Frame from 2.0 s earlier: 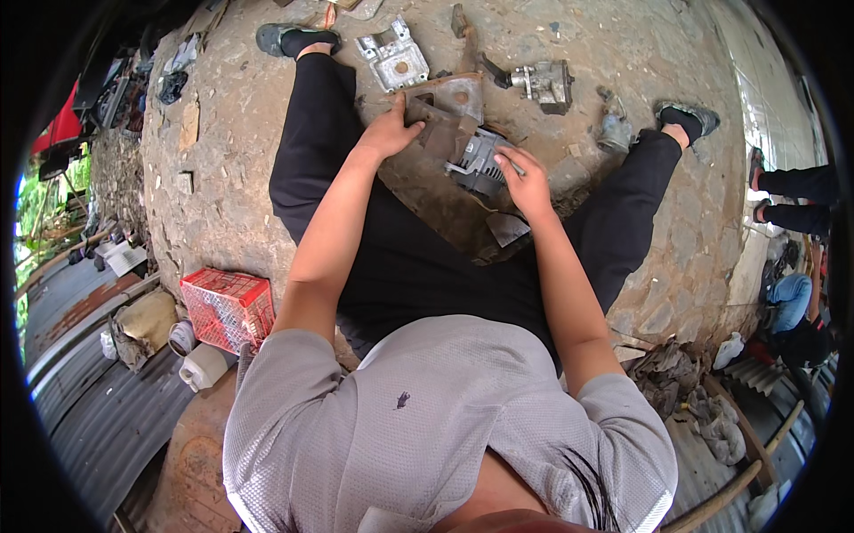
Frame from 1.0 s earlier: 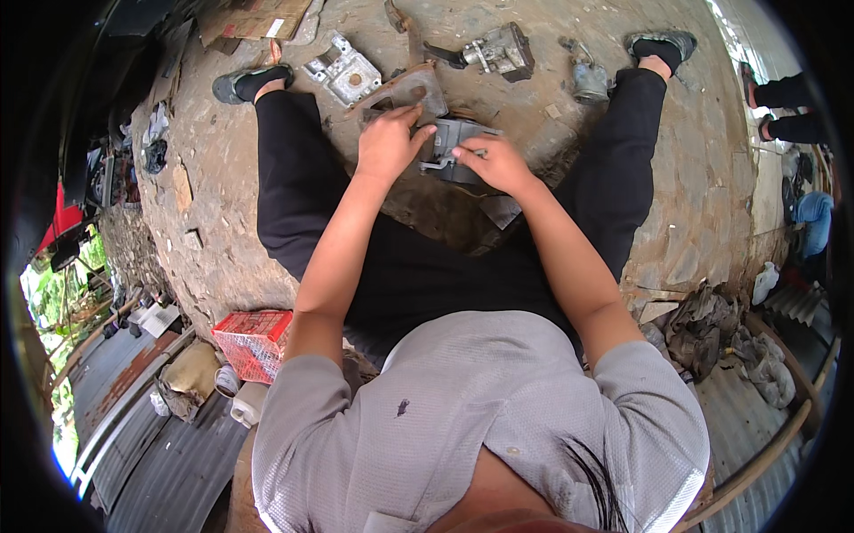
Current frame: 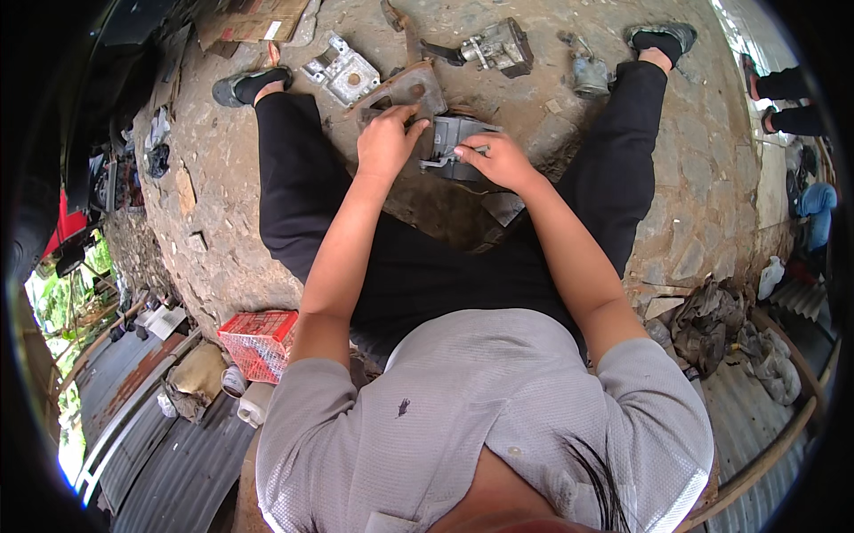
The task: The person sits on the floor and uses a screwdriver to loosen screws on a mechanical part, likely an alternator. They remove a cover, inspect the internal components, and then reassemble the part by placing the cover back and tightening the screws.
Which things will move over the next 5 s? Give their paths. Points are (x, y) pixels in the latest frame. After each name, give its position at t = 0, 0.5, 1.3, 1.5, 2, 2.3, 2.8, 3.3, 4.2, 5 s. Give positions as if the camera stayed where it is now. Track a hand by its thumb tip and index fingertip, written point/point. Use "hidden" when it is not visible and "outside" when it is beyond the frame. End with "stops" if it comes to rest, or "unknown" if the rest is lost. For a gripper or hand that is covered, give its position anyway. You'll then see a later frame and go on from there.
thin metal screwdriver: (476, 149) (466, 155) (496, 117) (517, 113) (490, 125) (486, 130) (478, 137) (478, 142) (485, 133) (475, 142)
right hand: (460, 148)/(461, 142) (456, 155)/(458, 149) (485, 116)/(491, 112) (500, 105)/(503, 104) (475, 121)/(474, 119) (471, 125)/(471, 122) (460, 140)/(461, 137) stops

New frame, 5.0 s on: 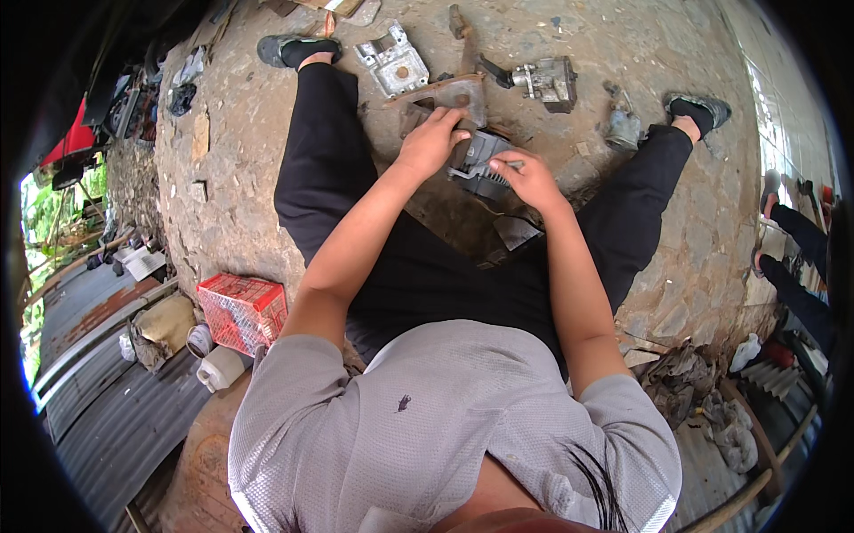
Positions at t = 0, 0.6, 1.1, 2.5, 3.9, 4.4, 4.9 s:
thin metal screwdriver: (506, 164) (511, 161) (512, 159) (507, 159) (502, 167) (519, 157) (541, 151)
right hand: (495, 160)/(496, 156) (494, 163)/(497, 157) (494, 159)/(496, 156) (492, 159)/(495, 154) (494, 163)/(495, 158) (506, 151)/(510, 148) (528, 143)/(532, 144)

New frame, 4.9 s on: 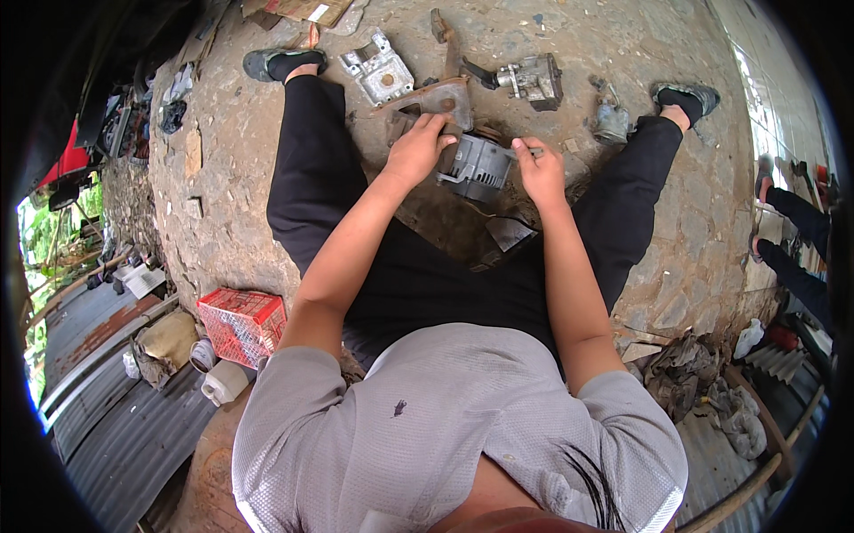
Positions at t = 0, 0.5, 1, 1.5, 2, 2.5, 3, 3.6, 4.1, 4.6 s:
thin metal screwdriver: (528, 151) (525, 166) (521, 164) (531, 151) (533, 151) (537, 148) (544, 150) (536, 153) (532, 156) (519, 167)
right hand: (515, 144)/(519, 144) (522, 147)/(524, 156) (514, 151)/(517, 159) (523, 144)/(525, 147) (527, 141)/(528, 149) (535, 137)/(535, 145) (542, 141)/(549, 144) (533, 144)/(537, 146) (521, 149)/(523, 152) (508, 163)/(514, 163)

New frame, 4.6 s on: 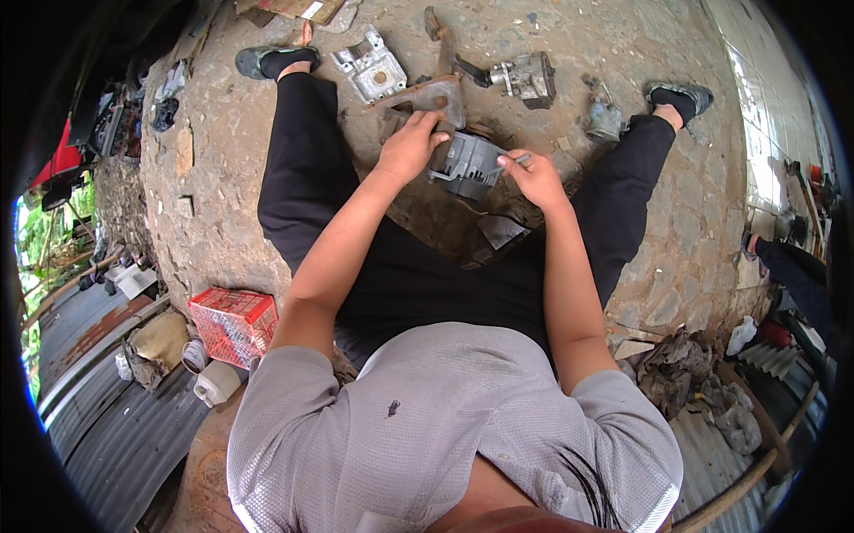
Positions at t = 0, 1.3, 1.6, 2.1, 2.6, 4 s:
thin metal screwdriver: (511, 164) (517, 149) (505, 156) (503, 154) (516, 142) (510, 152)
right hand: (500, 161)/(506, 161) (506, 147)/(508, 144) (490, 156)/(493, 152) (490, 151)/(494, 145) (508, 142)/(512, 136) (510, 144)/(506, 146)

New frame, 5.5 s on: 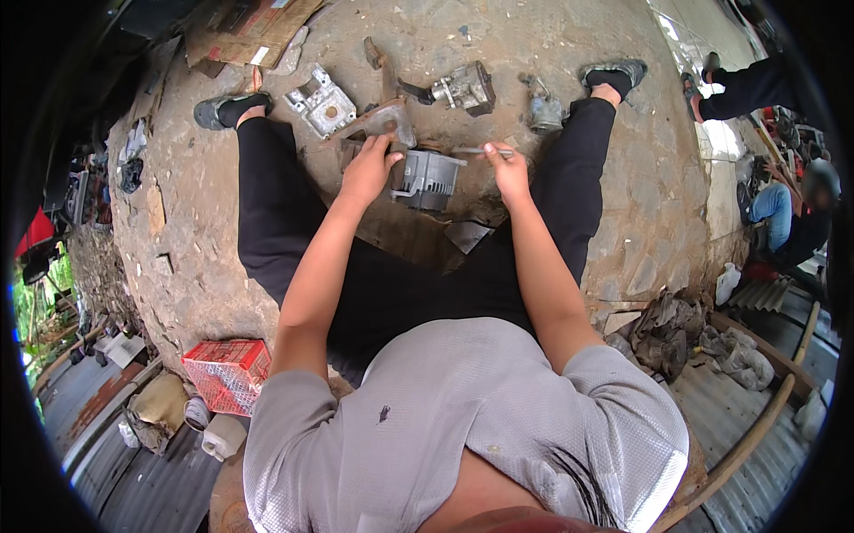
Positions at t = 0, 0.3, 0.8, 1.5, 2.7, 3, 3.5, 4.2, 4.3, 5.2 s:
thin metal screwdriver: (483, 151) (479, 153) (501, 164) (507, 143) (474, 106) (422, 119) (443, 142) (472, 127) (452, 132) (466, 144)
right hand: (484, 145)/(481, 146) (485, 146)/(481, 146) (489, 158)/(490, 155) (509, 135)/(510, 133) (464, 112)/(463, 112) (414, 119)/(414, 123) (437, 131)/(434, 134) (456, 128)/(455, 129) (444, 128)/(439, 128) (460, 147)/(460, 147)

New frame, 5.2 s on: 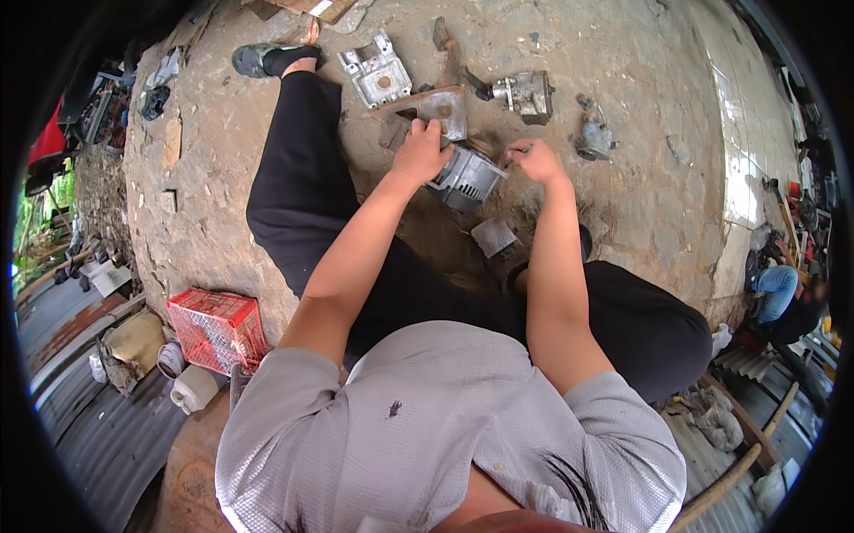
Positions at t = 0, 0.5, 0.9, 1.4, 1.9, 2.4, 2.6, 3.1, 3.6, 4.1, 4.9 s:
thin metal screwdriver: (515, 152) (514, 138) (525, 146) (518, 136) (516, 147) (532, 145) (519, 144) (521, 151) (512, 139) (519, 148) (518, 140)
right hand: (509, 153)/(508, 152) (507, 128)/(499, 129) (509, 131)/(509, 141) (505, 129)/(506, 139) (501, 141)/(505, 146) (513, 143)/(517, 146) (502, 140)/(502, 142) (508, 147)/(512, 148) (499, 137)/(500, 140) (505, 147)/(508, 149) (503, 139)/(502, 142)

